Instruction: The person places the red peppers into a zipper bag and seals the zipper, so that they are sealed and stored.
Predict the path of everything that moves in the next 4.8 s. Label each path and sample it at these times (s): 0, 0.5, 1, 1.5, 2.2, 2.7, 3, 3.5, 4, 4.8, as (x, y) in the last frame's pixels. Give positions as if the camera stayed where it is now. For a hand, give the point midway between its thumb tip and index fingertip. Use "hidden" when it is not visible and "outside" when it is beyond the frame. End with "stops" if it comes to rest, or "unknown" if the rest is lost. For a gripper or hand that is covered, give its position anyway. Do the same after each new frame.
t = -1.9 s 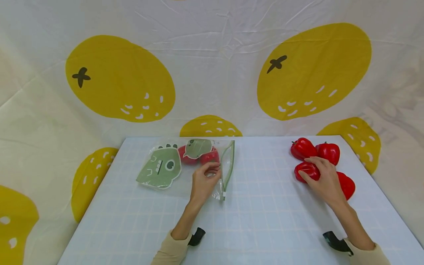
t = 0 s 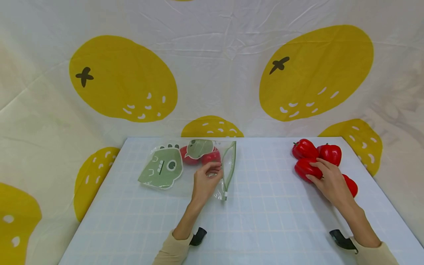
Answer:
red bell pepper: (308, 169) (303, 164) (293, 158) (279, 156) (259, 157) (246, 158) (239, 160) (233, 164) (227, 166) (221, 163)
right hand: (311, 173) (307, 166) (296, 159) (283, 157) (263, 156) (250, 157) (243, 159) (234, 163) (229, 165) (226, 160)

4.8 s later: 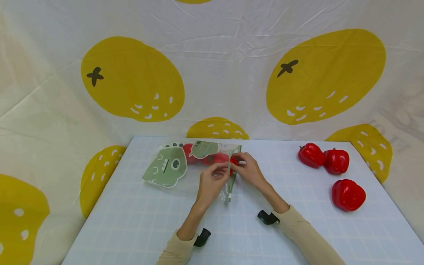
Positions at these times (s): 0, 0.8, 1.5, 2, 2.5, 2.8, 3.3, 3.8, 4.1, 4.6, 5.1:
red bell pepper: (225, 164) (217, 164) (209, 166) stops
right hand: (230, 162) (228, 161) (221, 161) (230, 160) (245, 158) (253, 154) (267, 150) (282, 146) (291, 144) (301, 145) (304, 149)

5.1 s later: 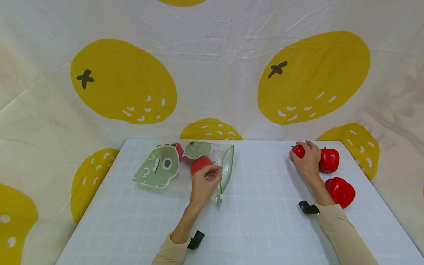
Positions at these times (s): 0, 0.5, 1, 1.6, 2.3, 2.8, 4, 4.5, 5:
red bell pepper: (303, 154) (301, 154) (296, 155) (284, 159) (270, 158) (256, 157) (229, 163) (223, 160) (218, 160)
right hand: (296, 149) (296, 149) (295, 148) (290, 151) (277, 150) (263, 149) (234, 155) (229, 156) (224, 158)

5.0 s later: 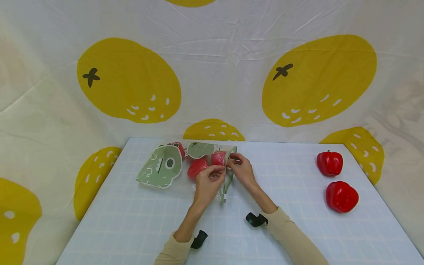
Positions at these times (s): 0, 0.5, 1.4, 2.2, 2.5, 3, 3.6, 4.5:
red bell pepper: (221, 160) (215, 162) (208, 164) stops
right hand: (227, 159) (223, 161) (218, 159) (228, 160) (233, 160) (245, 161) (260, 167) (292, 169)

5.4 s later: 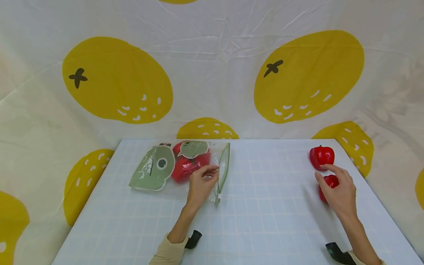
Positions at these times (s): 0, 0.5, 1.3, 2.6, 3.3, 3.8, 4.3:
red bell pepper: (334, 191) (334, 191) (330, 189) (290, 166) (268, 163) (254, 160) (241, 160)
right hand: (322, 172) (334, 180) (334, 181) (300, 161) (275, 158) (261, 155) (247, 155)

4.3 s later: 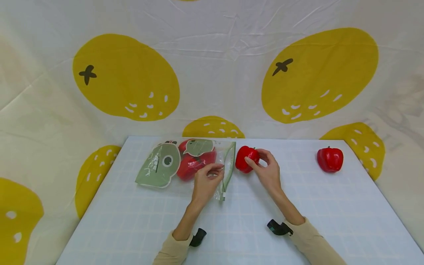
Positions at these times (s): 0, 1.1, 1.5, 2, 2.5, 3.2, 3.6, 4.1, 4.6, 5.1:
red bell pepper: (247, 159) (227, 161) (223, 160) (216, 159) (212, 161) (207, 165) (199, 171) stops
right hand: (253, 154) (230, 155) (227, 156) (223, 159) (222, 160) (219, 165) (218, 170) (220, 167) (229, 163) (245, 160)

